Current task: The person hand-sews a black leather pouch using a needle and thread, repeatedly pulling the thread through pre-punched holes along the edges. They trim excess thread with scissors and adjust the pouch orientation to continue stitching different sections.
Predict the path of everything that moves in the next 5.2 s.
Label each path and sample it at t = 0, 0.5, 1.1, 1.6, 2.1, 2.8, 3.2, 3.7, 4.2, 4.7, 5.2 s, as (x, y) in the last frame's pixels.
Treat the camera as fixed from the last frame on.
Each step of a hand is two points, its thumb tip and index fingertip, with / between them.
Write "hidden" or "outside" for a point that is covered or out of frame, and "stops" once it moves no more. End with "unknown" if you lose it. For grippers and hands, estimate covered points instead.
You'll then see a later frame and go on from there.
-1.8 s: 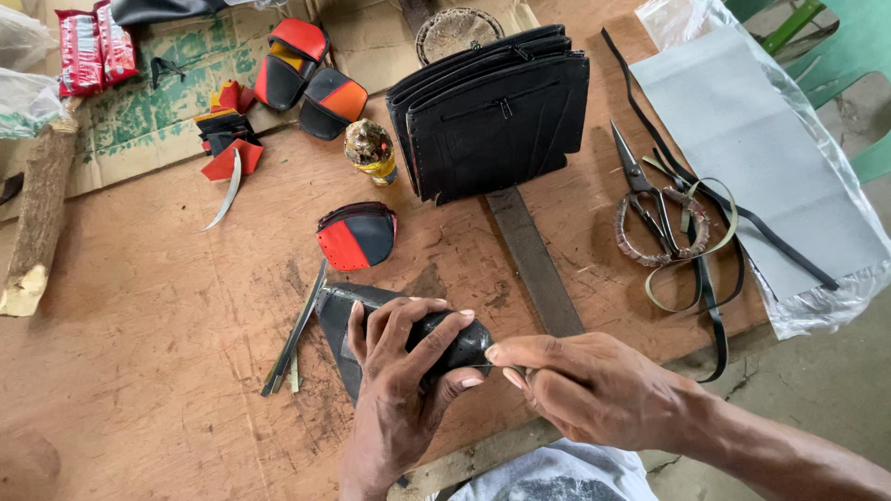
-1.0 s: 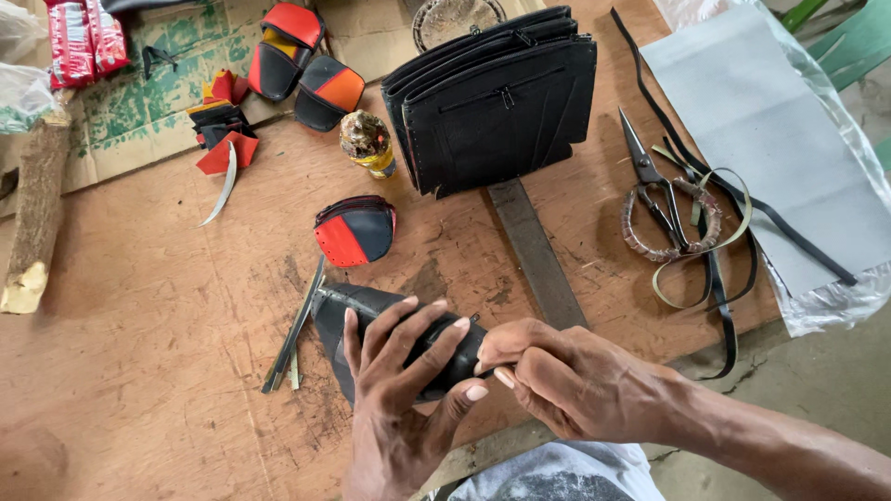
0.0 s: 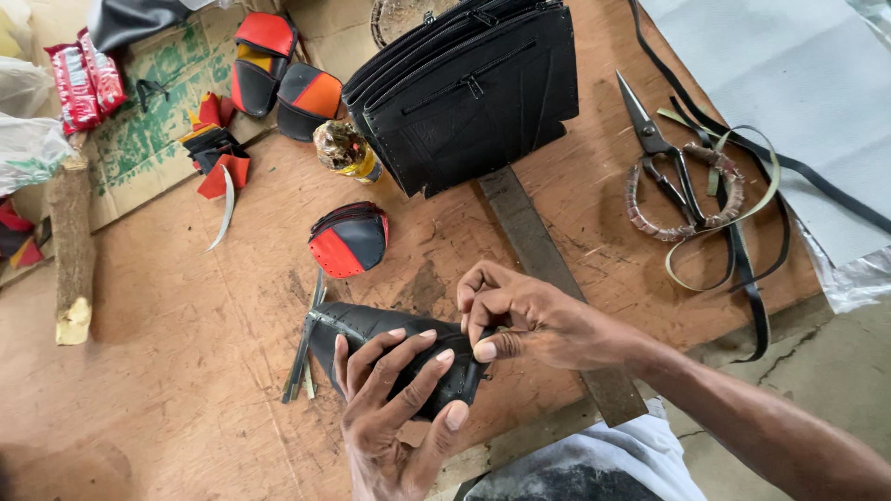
black leather pouch: (397, 356) (394, 358) (447, 341) (544, 381) (555, 366) (555, 371) (568, 357) (476, 288) (579, 317) (510, 360) (505, 348)
large scissors with wrapped handles: (667, 163) (667, 163) (667, 163) (667, 163) (667, 163) (667, 163) (667, 163) (667, 163) (667, 149) (733, 134) (720, 154)
short black leather lace: (482, 335) (468, 342) (488, 315) (504, 293) (531, 279) (528, 295) (536, 302) (445, 298) (471, 320) (500, 344) hidden
tangle of long black and beige leather strips: (734, 237) (734, 237) (734, 237) (734, 237) (734, 237) (734, 237) (734, 237) (734, 237) (734, 237) (703, 253) (698, 265)
left hand: (465, 406)/(448, 359) (458, 417)/(444, 368) (402, 359)/(372, 329) (407, 321)/(469, 275) (392, 327)/(473, 254) (425, 319)/(475, 248) (462, 312)/(493, 251) (434, 293)/(414, 250) (583, 310)/(522, 220) (519, 343)/(483, 259) (515, 331)/(465, 239)
right hand: (473, 366)/(483, 353) (463, 368)/(472, 361) (539, 390)/(518, 379) (549, 390)/(523, 362) (550, 374)/(525, 344) (549, 365)/(523, 333) (555, 357)/(529, 322) (567, 429)/(541, 419) (665, 189)/(695, 169) (706, 176)/(683, 164) (698, 209)/(678, 196)

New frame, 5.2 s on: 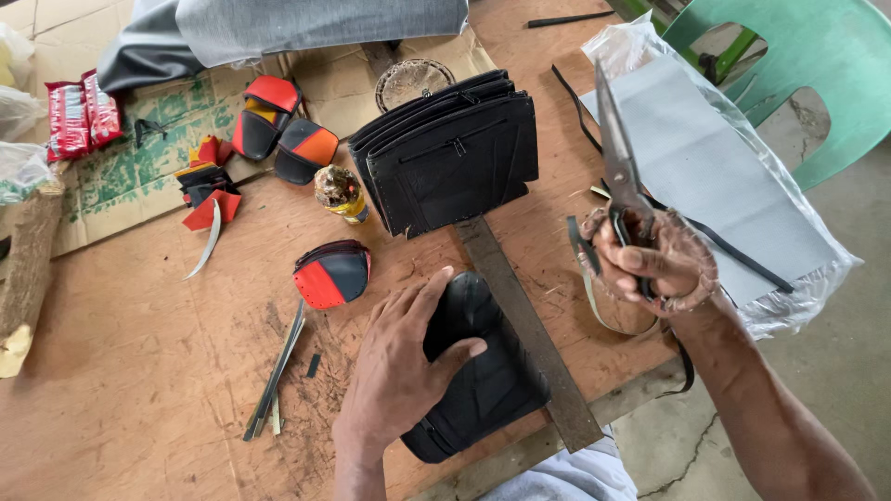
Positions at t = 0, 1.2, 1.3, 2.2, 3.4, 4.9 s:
black leather pouch: (471, 369) (472, 325) (457, 358) (436, 392) (429, 404) (408, 371)
large scissors with wrapped handles: (632, 213) (654, 289) (617, 304) (562, 391) (568, 402) (529, 271)
tangle of long black and beige leather strips: (626, 306) (643, 248) stops
left hand: (480, 354)/(440, 272) (495, 318)/(436, 229) (480, 358)/(421, 256) (449, 356)/(410, 295) (447, 381)/(408, 312) (404, 343)/(339, 296)
right hand: (621, 256)/(607, 247) (618, 327)/(615, 304) (590, 341)/(590, 323) (584, 417)/(598, 407) (591, 427)/(619, 409) (557, 276)/(555, 235)

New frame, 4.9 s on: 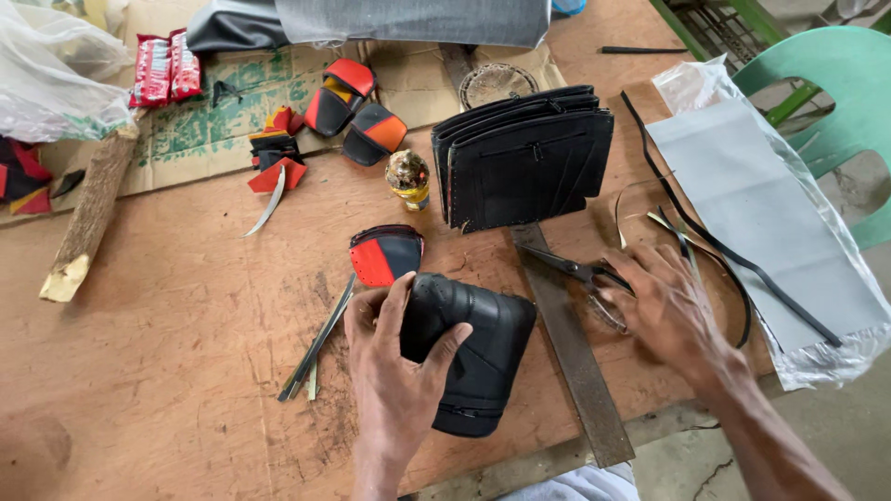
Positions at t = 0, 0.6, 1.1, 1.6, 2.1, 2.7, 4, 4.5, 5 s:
black leather pouch: (466, 355) (466, 370) (481, 373) (488, 331) (455, 343) (456, 345) (445, 354) (433, 355) (417, 381)
short black leather lace: hidden hidden (533, 394) (551, 368) (572, 336) (536, 300) (529, 324) (537, 303) (535, 336)
left hand: (464, 328)/(408, 274) (471, 348)/(422, 288) (458, 359)/(449, 338) (538, 379)/(490, 269) (515, 357)/(481, 285) (530, 348)/(485, 290) (519, 358)/(469, 284) (513, 356)/(462, 286) (457, 377)/(444, 339)
right hand: (604, 288)/(606, 248) (508, 331)/(505, 325) (547, 361)/(543, 359) (530, 303)/(530, 297) (550, 306)/(555, 297) (525, 316)/(538, 304) (539, 331)/(527, 295) (513, 328)/(504, 297) (512, 349)/(508, 337)

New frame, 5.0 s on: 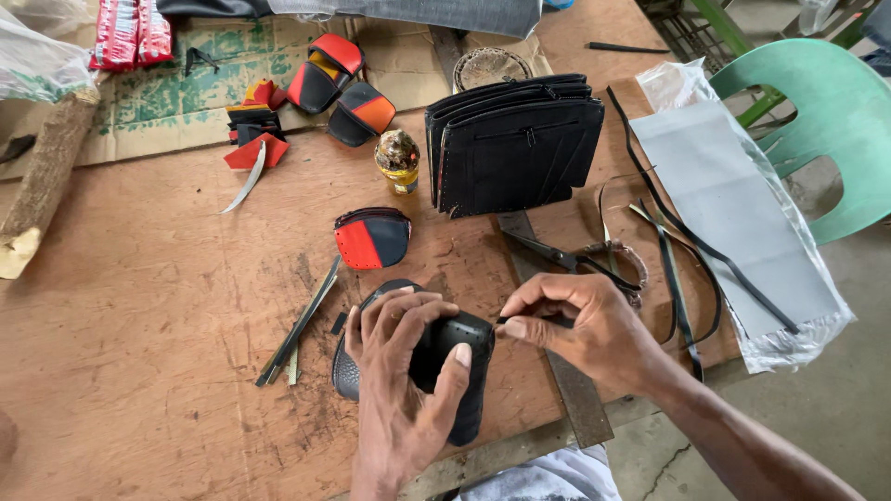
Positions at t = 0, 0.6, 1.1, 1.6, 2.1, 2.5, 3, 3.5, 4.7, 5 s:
black leather pouch: (420, 359) (428, 356) (438, 348) (427, 351) (425, 352) (423, 358) (427, 355) (440, 340) (405, 353) (402, 354)
short black leather lace: (536, 319) (515, 333) (550, 278) (531, 292) (524, 297) (507, 316) (530, 297) (530, 305) (460, 390) (458, 374)
left hand: (463, 356)/(449, 318) (480, 354)/(453, 319) (507, 365)/(465, 273) (509, 350)/(458, 277) (508, 350)/(459, 283) (499, 356)/(453, 281) (475, 331)/(461, 292) (480, 348)/(458, 304) (444, 405)/(444, 355) (443, 418)/(450, 373)
right hand: (513, 331)/(508, 319) (491, 342)/(501, 333) (531, 293)/(522, 275) (498, 317)/(508, 303) (490, 317)/(507, 306) (509, 344)/(518, 312) (512, 318)/(511, 308) (518, 322)/(511, 318) (480, 394)/(479, 382) (475, 382)/(487, 376)

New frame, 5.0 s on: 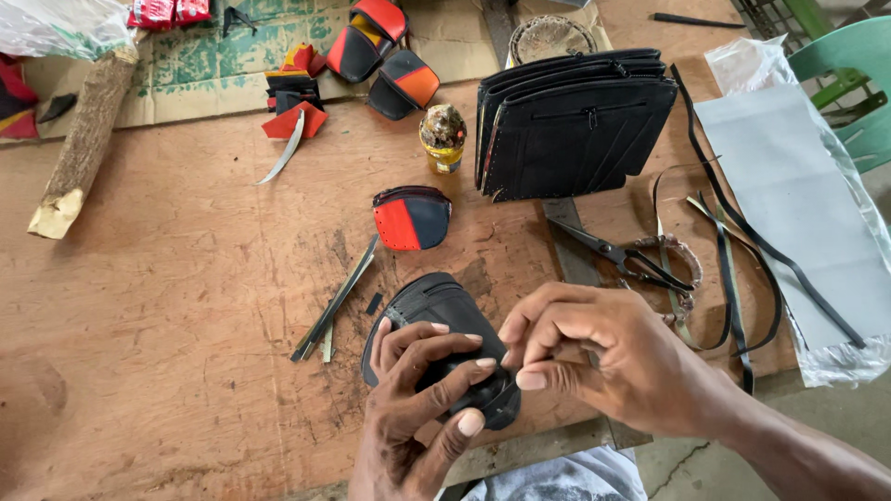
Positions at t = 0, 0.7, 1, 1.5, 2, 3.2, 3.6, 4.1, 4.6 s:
black leather pouch: (443, 345) (441, 345) (435, 348) (436, 339) (443, 341) (450, 342) (487, 387) (577, 365) (603, 371)
short black leather lace: (504, 372) (514, 431) (528, 422) (495, 405) (504, 389) hidden hidden (496, 340) (527, 328)
left hand: (487, 417)/(492, 367) (493, 423)/(483, 360) (503, 412)/(492, 349) (497, 416)/(489, 364) (480, 421)/(474, 377) (464, 419)/(473, 390) (464, 450)/(458, 413) (499, 308)/(525, 296) (550, 293)/(569, 278)
right hand: (522, 382)/(535, 376) (546, 471)/(546, 443) (559, 476)/(582, 454) (524, 425)/(530, 409) (517, 381)/(531, 385) (474, 375)/(485, 373) (501, 312)/(498, 313) (570, 351)/(551, 327) (606, 357)/(590, 336)

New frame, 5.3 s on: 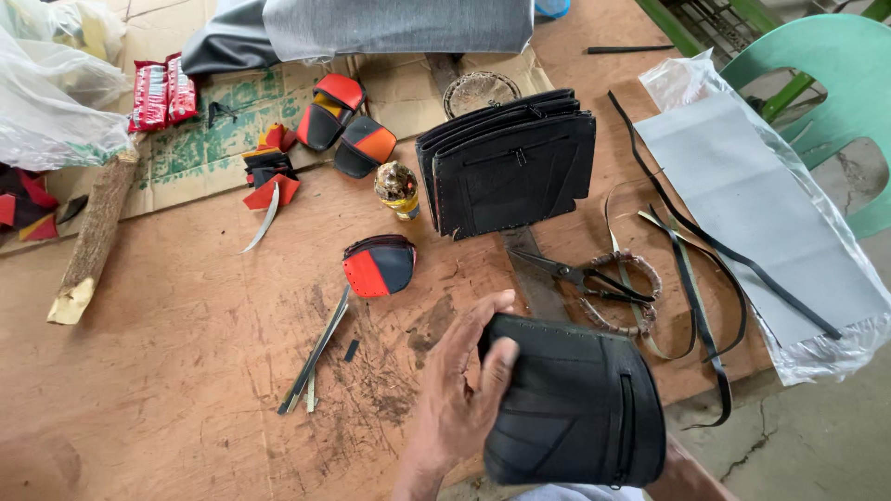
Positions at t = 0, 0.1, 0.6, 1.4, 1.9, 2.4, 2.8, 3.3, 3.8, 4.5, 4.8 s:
black leather pouch: (574, 404) (568, 398) (581, 392) (537, 372) (466, 340) (470, 362) (455, 367) (440, 371) stops
short black leather lace: (492, 363) (493, 364) (498, 365) hidden hidden (460, 304) (424, 313) (377, 321) (428, 336) (396, 302) (395, 301)
left hand: (513, 344)/(502, 292) (540, 367)/(491, 276) (486, 346)/(506, 288) (505, 371)/(466, 297) (463, 348)/(444, 301) (461, 342)/(455, 299) (423, 328)/(418, 294) (399, 329)/(409, 314) (415, 344)/(412, 307) (403, 350)/(394, 324) (404, 347)/(392, 321)
right hand: (588, 389)/(570, 369) (583, 391)/(568, 367) (576, 381)/(564, 354) (544, 356)/(528, 336) (495, 361)/(488, 325) (462, 301)/(467, 291) (435, 294)/(426, 268) (427, 330)/(424, 314) (433, 340)/(425, 319) (410, 317)/(407, 302) (419, 329)/(417, 309)

